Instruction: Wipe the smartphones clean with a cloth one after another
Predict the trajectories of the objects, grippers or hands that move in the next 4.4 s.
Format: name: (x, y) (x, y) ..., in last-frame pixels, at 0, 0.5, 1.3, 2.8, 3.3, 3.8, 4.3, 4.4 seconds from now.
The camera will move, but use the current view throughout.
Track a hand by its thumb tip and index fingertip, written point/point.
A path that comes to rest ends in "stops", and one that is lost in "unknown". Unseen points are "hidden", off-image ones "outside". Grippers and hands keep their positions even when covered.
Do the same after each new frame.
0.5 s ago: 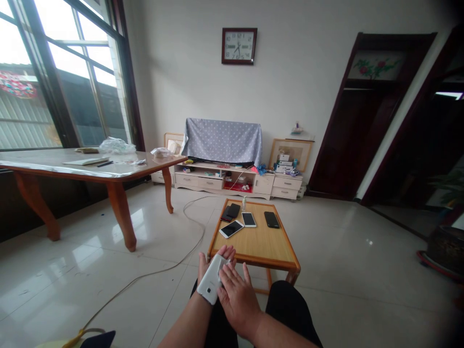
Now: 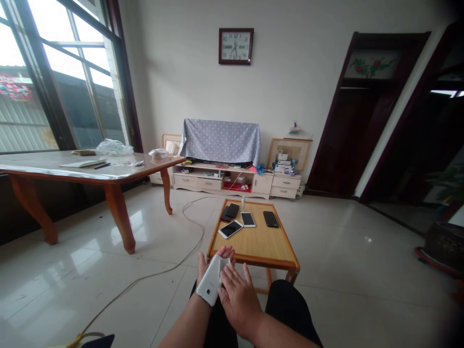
small grey-white cloth: (222, 270) (220, 270) (216, 280) (214, 286) (223, 270) (215, 276) (216, 269) (218, 267)
left hand: (202, 253)/(224, 247) (202, 253)/(224, 247) (203, 253)/(221, 253) (205, 251)/(225, 250) (206, 251)/(228, 248) (205, 252)/(226, 244) (213, 251)/(224, 241) (214, 251)/(224, 241)
right hand: (219, 290)/(217, 273) (218, 292)/(215, 274) (216, 302)/(212, 284) (215, 305)/(211, 287) (218, 291)/(218, 274) (207, 305)/(210, 280) (208, 299)/(211, 274) (209, 297)/(212, 273)

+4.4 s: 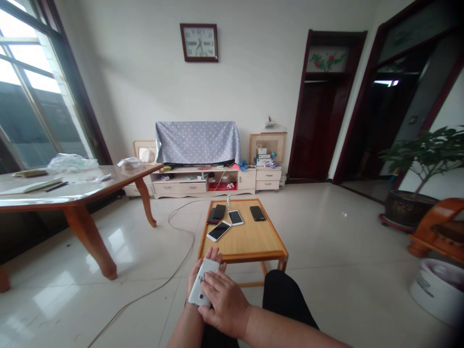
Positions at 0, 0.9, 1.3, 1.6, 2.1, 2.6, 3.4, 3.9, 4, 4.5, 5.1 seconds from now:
small white smartphone: (204, 282) (204, 282) (202, 284) (202, 288) (204, 287) (203, 289) (201, 288) (198, 288) (200, 289) (204, 277) (209, 267)
small grey-white cloth: (206, 277) (196, 294) (190, 303) (203, 280) (197, 291) (191, 299) (186, 307) (202, 290) (209, 276) (201, 288) (200, 290)
left hand: (202, 260)/(210, 248) (184, 272)/(207, 258) (182, 272)/(205, 261) (184, 271)/(209, 259) (187, 270)/(210, 257) (186, 267)/(215, 257) (186, 267)/(212, 256) (182, 268)/(206, 257) (183, 268)/(207, 258) (190, 259)/(203, 255) (201, 246)/(206, 244)
right hand: (199, 312)/(200, 285) (200, 315)/(196, 293) (195, 333)/(189, 307) (200, 313)/(196, 292) (196, 321)/(194, 295) (194, 327)/(191, 299) (189, 339)/(186, 307) (206, 315)/(199, 294) (209, 306)/(203, 286) (209, 302)/(198, 294) (208, 292)/(199, 289)

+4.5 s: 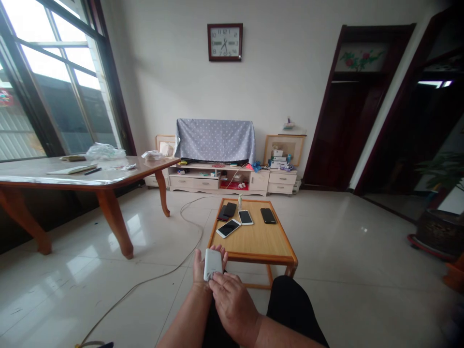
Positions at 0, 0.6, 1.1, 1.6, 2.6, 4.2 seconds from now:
small white smartphone: (213, 269) (220, 259) (210, 254) (207, 251) (221, 244) hidden
small grey-white cloth: (211, 277) (211, 279) (212, 281) (211, 282) (234, 250) (239, 244)
left hand: (202, 249)/(213, 247) (213, 239)/(218, 237) (204, 234)/(210, 229) (201, 230)/(209, 222) (213, 215)/(224, 207) unknown
right hand: (217, 291)/(208, 282) (219, 281)/(211, 278) (218, 280)/(211, 279) (217, 281)/(210, 279) (236, 254)/(237, 252) (243, 248)/(242, 248)

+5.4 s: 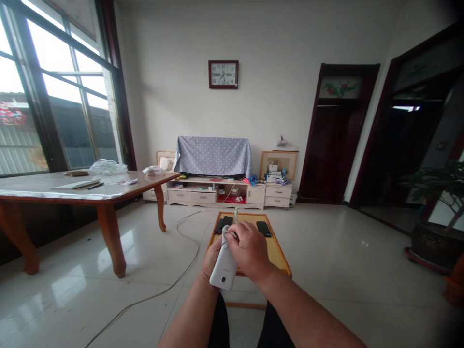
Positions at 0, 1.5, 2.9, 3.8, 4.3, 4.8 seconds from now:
small white smartphone: (225, 263) (218, 259) (221, 258) (235, 259) (238, 252) (249, 234)
small grey-white cloth: (228, 235) (228, 246) (226, 272) (241, 274) (248, 264) (253, 257)
left hand: (228, 233)/(237, 233) (219, 231)/(232, 224) (216, 240)/(223, 230) (232, 250)/(230, 252) (230, 244)/(231, 245) (239, 235)/(237, 234)
right hand: (228, 240)/(227, 242) (228, 251)/(228, 253) (232, 274)/(230, 271) (242, 254)/(244, 268) unknown

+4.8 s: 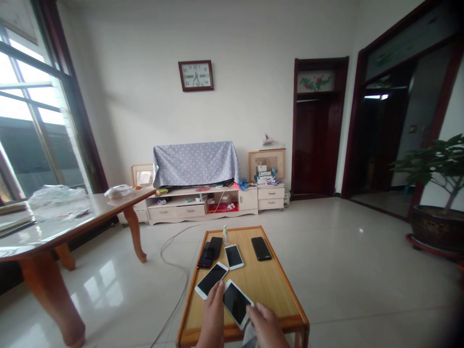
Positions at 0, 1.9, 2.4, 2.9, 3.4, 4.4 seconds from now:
small white smartphone: (237, 304) hidden hidden (261, 248) stops
small grey-white cloth: (249, 334) hidden hidden hidden (242, 301) (250, 287)
left hand: (225, 288)/(221, 284) (233, 290)/(232, 299) (233, 290)/(231, 299) (234, 291)/(232, 294) (241, 292)/(239, 295) (219, 284)/(211, 271)

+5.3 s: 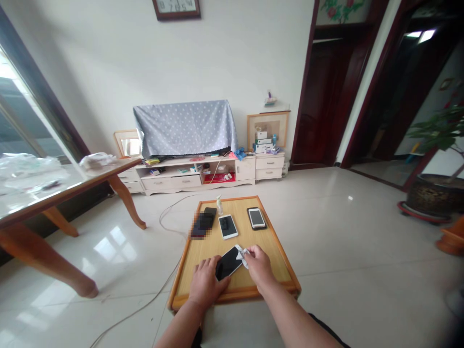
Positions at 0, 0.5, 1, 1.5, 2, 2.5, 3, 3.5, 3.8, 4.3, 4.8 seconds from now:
small grey-white cloth: (242, 255) (237, 257) (237, 256) (238, 255) (217, 266) (225, 252) (234, 249) (233, 259) (235, 252) (217, 266) (218, 258)
left hand: (225, 278)/(221, 259) (217, 285)/(210, 263) (214, 284)/(209, 265) (213, 284)/(209, 264) (209, 283)/(207, 262) (212, 282)/(206, 259) (213, 282)/(207, 261) (213, 281)/(208, 262) (215, 281)/(208, 263) (209, 283)/(209, 264) (213, 282)/(208, 261)
right hand: (244, 252)/(244, 255) (243, 259)/(237, 257) (225, 270)/(225, 260) (220, 270)/(222, 261) (210, 274)/(209, 265) (217, 261)/(215, 255) (218, 263)/(218, 255) (220, 273)/(220, 263) (227, 267)/(227, 260) (210, 278)/(208, 270) (211, 264)/(209, 259)

